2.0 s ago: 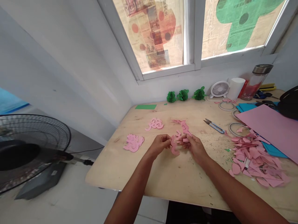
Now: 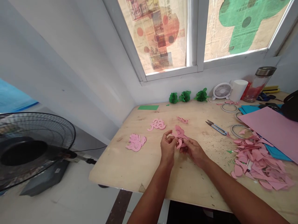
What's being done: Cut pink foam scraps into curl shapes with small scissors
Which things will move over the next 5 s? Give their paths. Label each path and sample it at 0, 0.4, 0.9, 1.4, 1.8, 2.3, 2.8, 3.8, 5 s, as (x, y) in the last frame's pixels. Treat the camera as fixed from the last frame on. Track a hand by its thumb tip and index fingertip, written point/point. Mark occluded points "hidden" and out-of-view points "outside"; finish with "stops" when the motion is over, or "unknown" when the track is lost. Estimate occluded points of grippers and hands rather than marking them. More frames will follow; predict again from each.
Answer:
bunch of pink foam curl cutouts: (180, 137) (180, 138) (181, 138) (180, 139) (180, 139) (180, 140) (192, 131) (202, 128) (184, 134)
single pink foam curl: (183, 120) (183, 120) (183, 120) (183, 120) (183, 120) (183, 120) (183, 120) (201, 104) hidden
left hand: (179, 137)/(172, 132) (180, 136)/(169, 127) (181, 137)/(171, 127) (180, 136)/(172, 127) (178, 137)/(174, 126) (180, 138)/(176, 128) (178, 121)/(179, 118) (191, 116)/(195, 112) (186, 134)/(183, 138)
right hand: (183, 140)/(180, 144) (184, 140)/(181, 145) (182, 142)/(182, 147) (183, 142)/(180, 148) (184, 141)/(179, 147) (182, 140)/(179, 146) (192, 132)/(188, 135) (200, 129)/(196, 131) (187, 137)/(184, 140)

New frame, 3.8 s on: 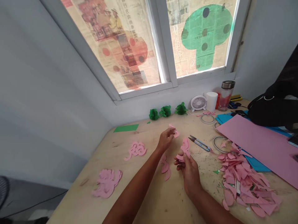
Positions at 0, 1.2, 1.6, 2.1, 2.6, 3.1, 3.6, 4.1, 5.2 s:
bunch of pink foam curl cutouts: (184, 151) (165, 166) (164, 167) (162, 169) (166, 165) (176, 159) (175, 158) (177, 157) (164, 169)
single pink foam curl: (165, 167) (165, 167) (165, 167) (165, 167) (165, 167) (165, 167) (166, 168) (163, 175) (164, 175)
left hand: (172, 135)/(176, 130) (167, 167)/(165, 170) (166, 166)/(162, 167) (163, 168)/(154, 159) (159, 167)/(150, 156) (160, 164)/(162, 158) (159, 165)/(160, 164) (157, 171)/(154, 168) (161, 163)/(163, 160)
right hand: (183, 154)/(179, 156) (168, 170)/(165, 173) (167, 172)/(164, 177) (165, 174)/(163, 181) (168, 170)/(166, 172) (174, 161)/(173, 162) (174, 161)/(172, 162) (176, 159)/(173, 160) (167, 169)/(166, 175)

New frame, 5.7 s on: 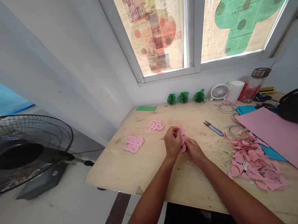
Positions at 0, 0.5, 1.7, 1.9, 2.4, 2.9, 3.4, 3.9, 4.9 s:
thin stack of pink foam curls: (156, 126) (156, 126) (156, 126) (156, 126) (156, 126) (156, 126) (156, 126) (157, 125) (171, 145)
left hand: (179, 133)/(180, 132) (179, 134)/(181, 133) (173, 131)/(172, 129) (175, 131)/(176, 130) (174, 132)/(174, 126) (175, 133)/(176, 128) (172, 132)/(174, 127) (153, 126)/(151, 122) (164, 147)/(164, 143)
right hand: (183, 138)/(181, 143) (184, 137)/(183, 144) (182, 139)/(178, 144) (181, 140)/(176, 146) (180, 142)/(178, 148) (182, 139)/(175, 146) (179, 144)/(177, 148) (180, 141)/(178, 145) (183, 138)/(182, 142)

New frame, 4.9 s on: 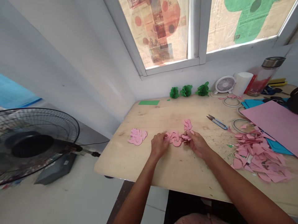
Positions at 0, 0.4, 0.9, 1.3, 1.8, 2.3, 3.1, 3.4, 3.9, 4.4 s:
bunch of pink foam curl cutouts: (187, 130) (187, 130) (186, 131) (186, 131) (182, 133) (183, 132) (181, 133) (182, 131) (181, 138) (180, 135)
thin stack of pink foam curls: (174, 138) (175, 138) (175, 139) (164, 136) stops
left hand: (167, 140)/(167, 136) (168, 140)/(168, 138) (169, 139)/(169, 139) (164, 134)/(162, 136) (180, 133)/(178, 132) (182, 131)/(180, 130) (181, 132)/(176, 128) (182, 131)/(178, 126) (183, 129)/(175, 120) (186, 129)/(170, 118)
right hand: (187, 131)/(185, 135) (186, 131)/(185, 135) (186, 132)/(184, 136) (185, 132)/(184, 136) (183, 134)/(181, 137) (182, 135)/(180, 139) (183, 135)/(180, 139) (182, 135)/(180, 139) (181, 139)/(179, 144) (179, 139)/(179, 142)

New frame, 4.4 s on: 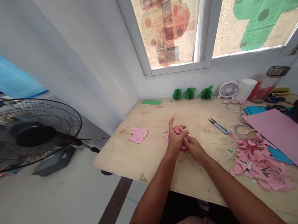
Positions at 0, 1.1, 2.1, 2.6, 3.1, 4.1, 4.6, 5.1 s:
left hand: (187, 130)/(172, 119) (182, 134)/(182, 123) (181, 139)/(183, 125) (181, 139)/(181, 126) (178, 139)/(178, 125) (180, 136)/(178, 125) (181, 137)/(178, 128) (180, 134)/(179, 131)
right hand: (180, 140)/(180, 143) (180, 145)/(180, 149) (180, 145)/(178, 147) (180, 144)/(177, 146) (180, 144)/(177, 146) (180, 144)/(180, 149) (180, 144)/(177, 147) (179, 145)/(177, 149)

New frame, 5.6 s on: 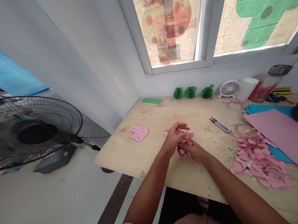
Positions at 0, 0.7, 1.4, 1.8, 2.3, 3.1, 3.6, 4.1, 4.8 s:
bunch of pink foam curl cutouts: (185, 141) (183, 142) (182, 141) (182, 142) (182, 142) (183, 145) (188, 135) (189, 134) (187, 135)
left hand: (187, 134)/(187, 126) (185, 130)/(186, 124) (187, 135)/(183, 120) (184, 136)/(180, 118) (181, 135)/(180, 117) (186, 125)/(185, 121) (171, 131)/(171, 127) (169, 137)/(169, 136) (172, 128)/(172, 128)
right hand: (179, 144)/(179, 148) (178, 144)/(179, 148) (179, 143)/(180, 148) (179, 144)/(180, 147) (182, 139)/(179, 143) (179, 148)/(179, 149) (184, 137)/(186, 142) (185, 135)/(185, 138) (183, 137)/(184, 141)

